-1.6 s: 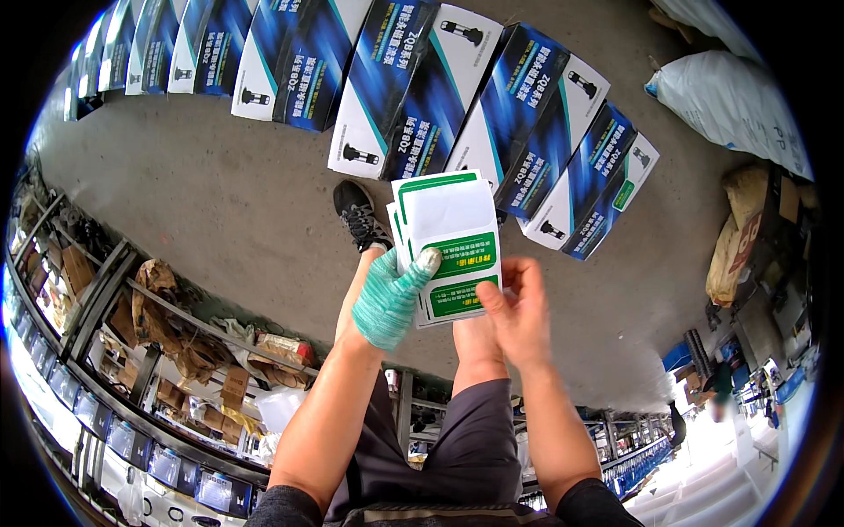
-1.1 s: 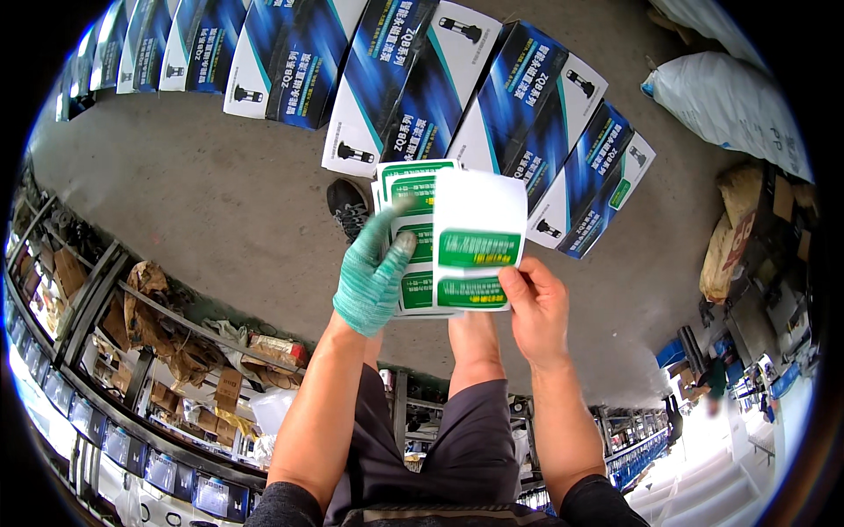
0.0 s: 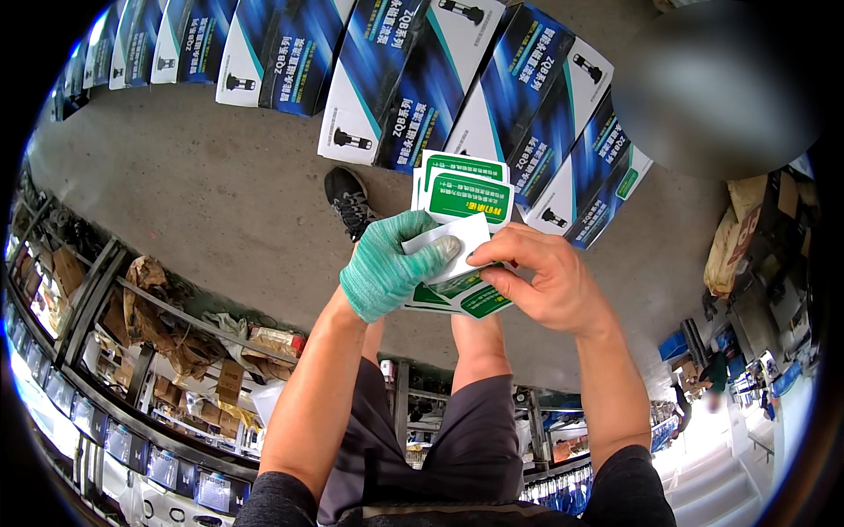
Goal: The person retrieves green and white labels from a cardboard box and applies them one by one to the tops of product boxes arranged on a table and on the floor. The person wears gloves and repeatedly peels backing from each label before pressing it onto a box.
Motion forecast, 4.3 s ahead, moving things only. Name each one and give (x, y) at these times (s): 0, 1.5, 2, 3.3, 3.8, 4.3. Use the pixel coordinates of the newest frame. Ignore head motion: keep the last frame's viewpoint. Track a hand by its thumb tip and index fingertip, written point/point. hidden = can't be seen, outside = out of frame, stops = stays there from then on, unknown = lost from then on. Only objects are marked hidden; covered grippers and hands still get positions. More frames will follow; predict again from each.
stack of green and white label sheets: (462, 231) (408, 240) (435, 230) (440, 210) (398, 209) (370, 210)
green label: (455, 283) (587, 100) (576, 96) stops
green label: (485, 300) (446, 290) (474, 282) (485, 273) (440, 276) (390, 256)
left hand: (454, 243)/(454, 234) (400, 246)/(399, 247) (428, 234)/(425, 234) (435, 211)/(434, 206) (402, 205)/(403, 204) (378, 206)/(379, 205)
right hand: (491, 274)/(477, 262) (598, 97)/(590, 87) (584, 89)/(581, 71) (510, 261)/(471, 231) (457, 268)/(436, 254) (416, 236)/(391, 233)

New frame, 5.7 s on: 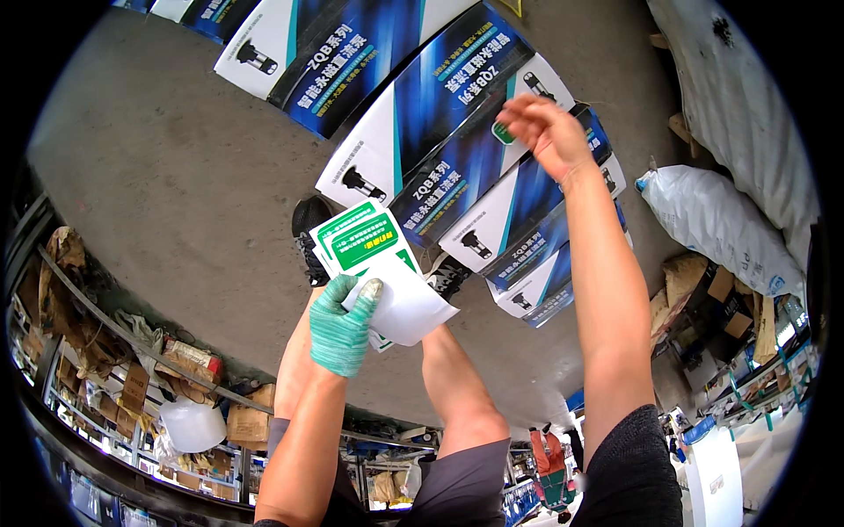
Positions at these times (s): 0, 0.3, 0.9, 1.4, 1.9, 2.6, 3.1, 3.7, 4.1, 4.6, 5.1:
stack of green and white label sheets: (377, 273) (356, 272) (318, 295) (370, 343) (88, 205) (61, 119) (208, 95) (190, 145) (181, 93) (181, 103) (176, 107)
green label: hidden hidden hidden hidden hidden hidden (226, 41) (198, 139) (145, 128) (130, 162) (132, 158)
green label: hidden hidden hidden hidden (102, 193) (81, 104) (203, 113) (178, 189) (182, 96) (173, 124) (173, 122)
green label: hidden hidden hidden hidden (109, 347) (55, 197) (165, 172) (141, 205) (180, 59) (180, 81) (179, 79)
left hand: (378, 286)/(372, 282) (347, 283)/(345, 274) (307, 312)/(307, 299) (338, 326)/(338, 297) (64, 268)/(78, 217) unknown
right hand: (532, 109)/(518, 99) (535, 143)/(527, 129) (488, 204)/(499, 166) (468, 399)/(462, 333) (184, 209)/(154, 220) (57, 138)/(91, 129) (194, 155)/(215, 166) (209, 142)/(211, 101) (194, 134)/(229, 66) (165, 167)/(154, 125) (171, 161)/(149, 135)

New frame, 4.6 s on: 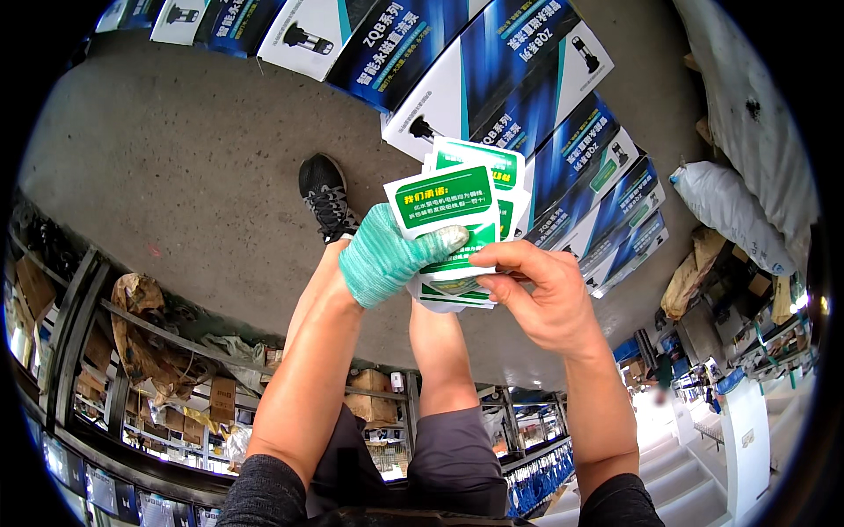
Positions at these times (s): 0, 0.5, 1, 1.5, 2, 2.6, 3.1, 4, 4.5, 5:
stack of green and white label sheets: (462, 224) (451, 224) (390, 186) (389, 176) (401, 168) (398, 159) (372, 152) (379, 153) (368, 149) (344, 153)
green label: (458, 283) (455, 279) (543, 160) (570, 85) (567, 77) stops
green label: (464, 244) (458, 239) (402, 190) (399, 187) (413, 183) (414, 175) (404, 169) (397, 211) (395, 204) outside
green label: (443, 198) (435, 192) (362, 162) (360, 155) (372, 151) (366, 143) (357, 141) (384, 172) (381, 159) (330, 154)
left hand: (464, 234)/(463, 213) (458, 219)/(459, 205) (388, 178)/(377, 163) (389, 170)/(377, 159) (403, 165)/(388, 150) (403, 159)/(384, 140) (388, 155)/(382, 130) (372, 165)/(393, 159) (361, 151)/(383, 143) (319, 148)/(329, 144)
right hand: (487, 283)/(477, 258) (490, 279)/(479, 268) (579, 161)/(581, 138) (585, 79)/(578, 68) (599, 73)/(604, 59) (617, 52)/(613, 43) (429, 163)/(409, 99) (429, 177)/(396, 156) (439, 186)/(406, 175) outside

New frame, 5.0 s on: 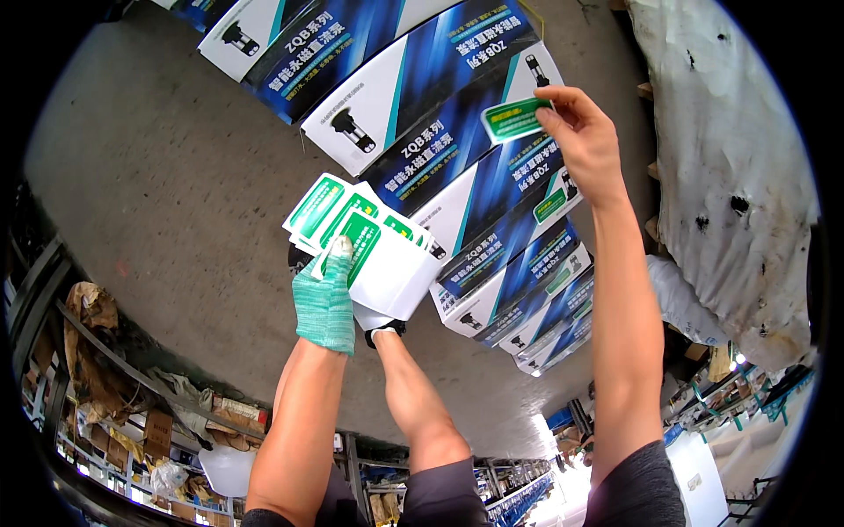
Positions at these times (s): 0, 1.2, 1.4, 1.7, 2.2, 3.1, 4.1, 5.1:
stack of green and white label sheets: (365, 250) (374, 238) (373, 232) (418, 303) (398, 480) hidden (187, 224) (202, 218)
green label: (517, 120) (505, 85) stops
green label: (352, 248) (368, 236) (366, 238) (447, 390) outside hidden outside outside
left hand: (345, 242)/(351, 236) (362, 234)/(370, 233) (362, 234)/(372, 233) (424, 318)/(433, 291) (412, 490)/(415, 424) unknown
right hand: (542, 113)/(537, 97) (567, 69)/(559, 58) (534, 75)/(527, 67) (470, 354)/(476, 267) (543, 526)/(572, 470) unknown

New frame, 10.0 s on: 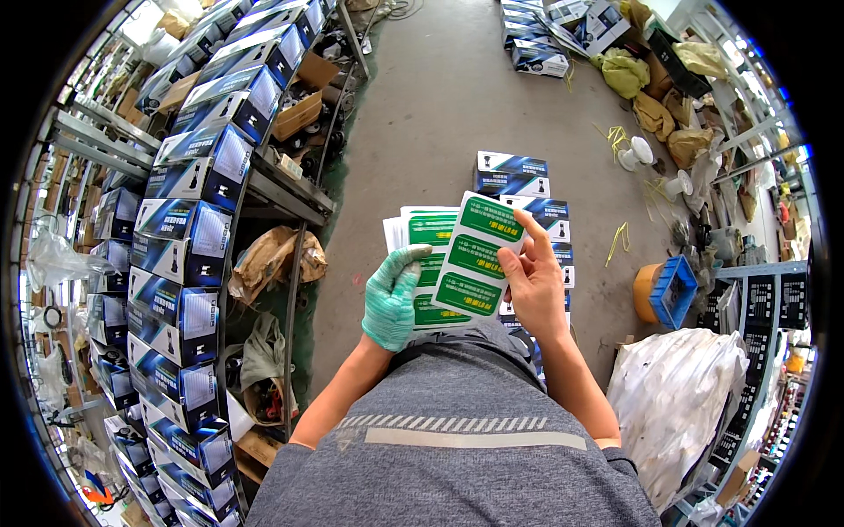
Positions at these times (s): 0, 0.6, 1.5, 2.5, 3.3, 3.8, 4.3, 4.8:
stack of green and white label sheets: (451, 263) (475, 267) (569, 216) (483, 233) (501, 265) (514, 262) (519, 250) (522, 242)
green label: (492, 220) (494, 237) (586, 204) (546, 276) (558, 275) (559, 265) stops
left hand: (420, 268)/(429, 249) (467, 274)/(474, 259) (568, 225)/(563, 220) (490, 227)/(485, 227) (505, 260)/(497, 261) (514, 257)/(511, 258) (516, 242)/(510, 237) (511, 238)/(516, 240)
right hand: (500, 254)/(516, 212) (481, 268)/(497, 237) (582, 213)/(585, 212) (543, 282)/(541, 284) (558, 282)/(553, 284) (574, 278)/(567, 277) (535, 263)/(535, 268) (534, 250)/(538, 243)

